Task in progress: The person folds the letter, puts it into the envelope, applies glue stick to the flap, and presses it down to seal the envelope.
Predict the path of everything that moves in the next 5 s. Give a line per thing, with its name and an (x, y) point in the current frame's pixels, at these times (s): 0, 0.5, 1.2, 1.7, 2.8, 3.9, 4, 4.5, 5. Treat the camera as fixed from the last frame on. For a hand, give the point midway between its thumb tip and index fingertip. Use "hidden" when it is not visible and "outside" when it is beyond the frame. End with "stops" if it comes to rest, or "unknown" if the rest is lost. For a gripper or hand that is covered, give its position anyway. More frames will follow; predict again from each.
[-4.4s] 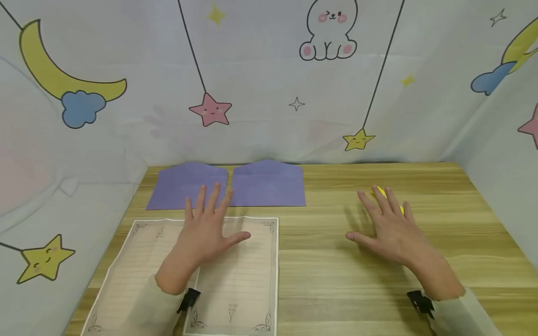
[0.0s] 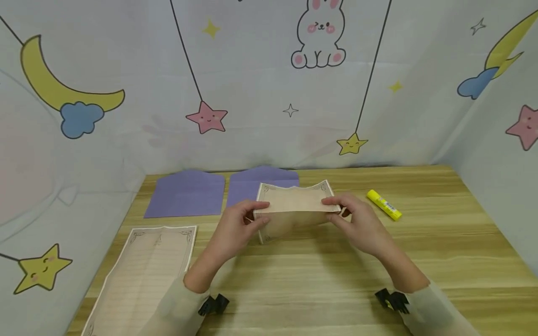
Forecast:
cream lined letter paper: (298, 211) (302, 228) (309, 266) (299, 228) (296, 224) (288, 230) (288, 231) (285, 220) (288, 224)
left hand: (265, 212) (264, 224) (286, 244) (271, 221) (267, 218) (272, 215) (271, 215) (261, 208) (267, 212)
right hand: (319, 208) (326, 207) (311, 217) (319, 209) (317, 218) (275, 210) (276, 210) (306, 207) (289, 207)

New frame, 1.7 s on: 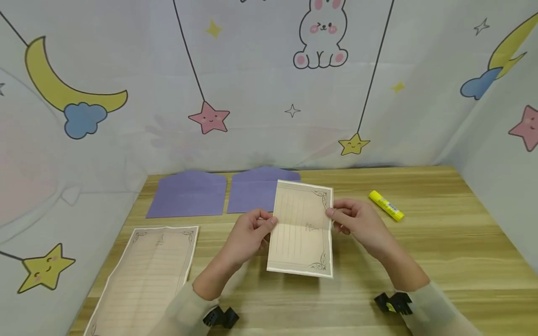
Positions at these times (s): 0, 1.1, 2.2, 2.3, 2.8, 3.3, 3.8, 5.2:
cream lined letter paper: (301, 229) (298, 225) (290, 230) (290, 232) (287, 220) (290, 224) (290, 226) (289, 220)
left hand: (273, 222) (269, 218) (274, 216) (273, 216) (263, 208) (269, 212) (270, 214) (263, 208)
right hand: (321, 209) (319, 219) (277, 211) (278, 211) (308, 207) (291, 208) (275, 202) (284, 191)

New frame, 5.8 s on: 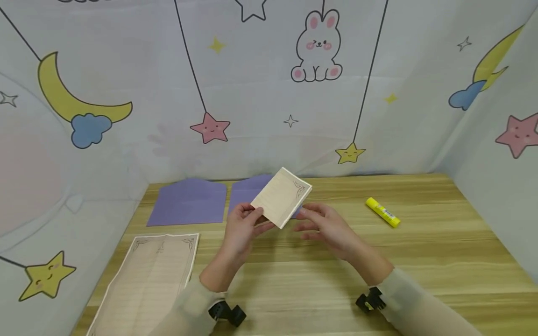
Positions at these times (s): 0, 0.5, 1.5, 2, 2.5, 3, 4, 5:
cream lined letter paper: (282, 197) (292, 199) (322, 207) (331, 213) (333, 217) (329, 218) (321, 202) (313, 217)
purple envelope: (250, 191) (250, 191) (250, 191) (268, 208) (281, 238) (281, 239) (284, 230) (290, 229)
left hand: (256, 207) (267, 213) (241, 202) (244, 211) (252, 226) (251, 234) (253, 204) (262, 209)
right hand: (296, 206) (298, 203) (329, 207) (338, 212) (339, 215) (336, 217) (329, 206) (315, 215)

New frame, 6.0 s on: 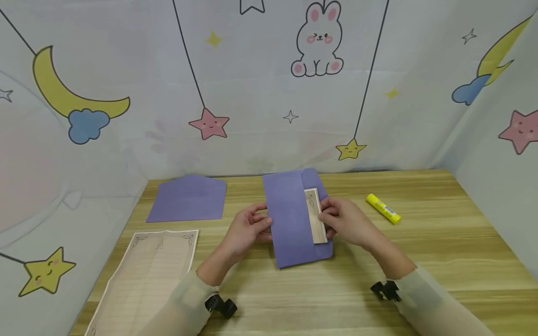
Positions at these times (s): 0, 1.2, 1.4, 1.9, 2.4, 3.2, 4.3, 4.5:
purple envelope: (296, 218) (299, 217) (282, 205) (280, 199) (292, 206) (300, 222) (301, 228) (301, 228)
left hand: (269, 213) (272, 215) (263, 211) (267, 211) (250, 207) (256, 225) (256, 225) (255, 217)
right hand: (313, 214) (311, 207) (321, 199) (311, 213) (322, 209) (332, 222) (340, 217) (352, 206)

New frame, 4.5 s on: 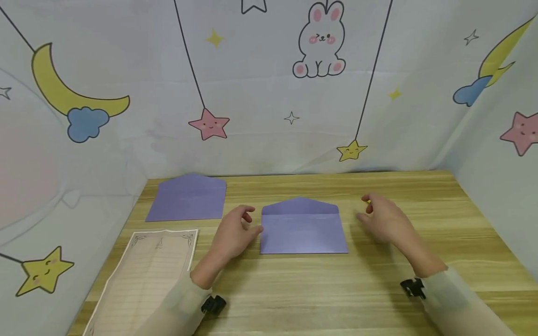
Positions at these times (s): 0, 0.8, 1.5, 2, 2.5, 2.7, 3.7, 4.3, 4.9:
yellow glue stick: (385, 210) (382, 207) (382, 207) (351, 208) (306, 218) (299, 223) (291, 223) stops
yellow glue stick cap: (372, 199) (371, 199) (372, 200) (349, 191) (318, 205) (314, 213) (305, 220) stops
left hand: (255, 218) (258, 210) (260, 208) (268, 209) (283, 219) (289, 225) (284, 225) stops
right hand: (352, 207) (374, 204) (374, 209) (343, 205) (303, 216) (296, 223) (300, 218) stops

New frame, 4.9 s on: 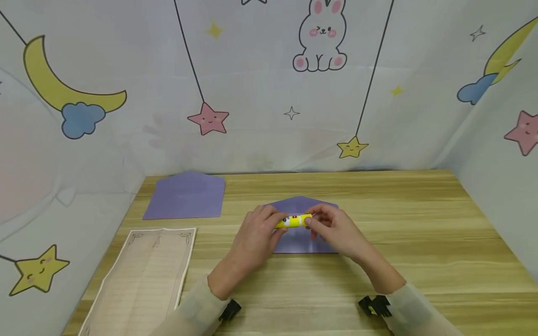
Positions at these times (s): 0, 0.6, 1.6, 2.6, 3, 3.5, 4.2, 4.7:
yellow glue stick: (290, 222) (282, 215) (274, 210) (276, 213) stops
yellow glue stick cap: (308, 219) (318, 208) (376, 199) stops
left hand: (283, 223) (277, 216) stops
right hand: (300, 218) (312, 207) (367, 199) (296, 216) (284, 222) stops

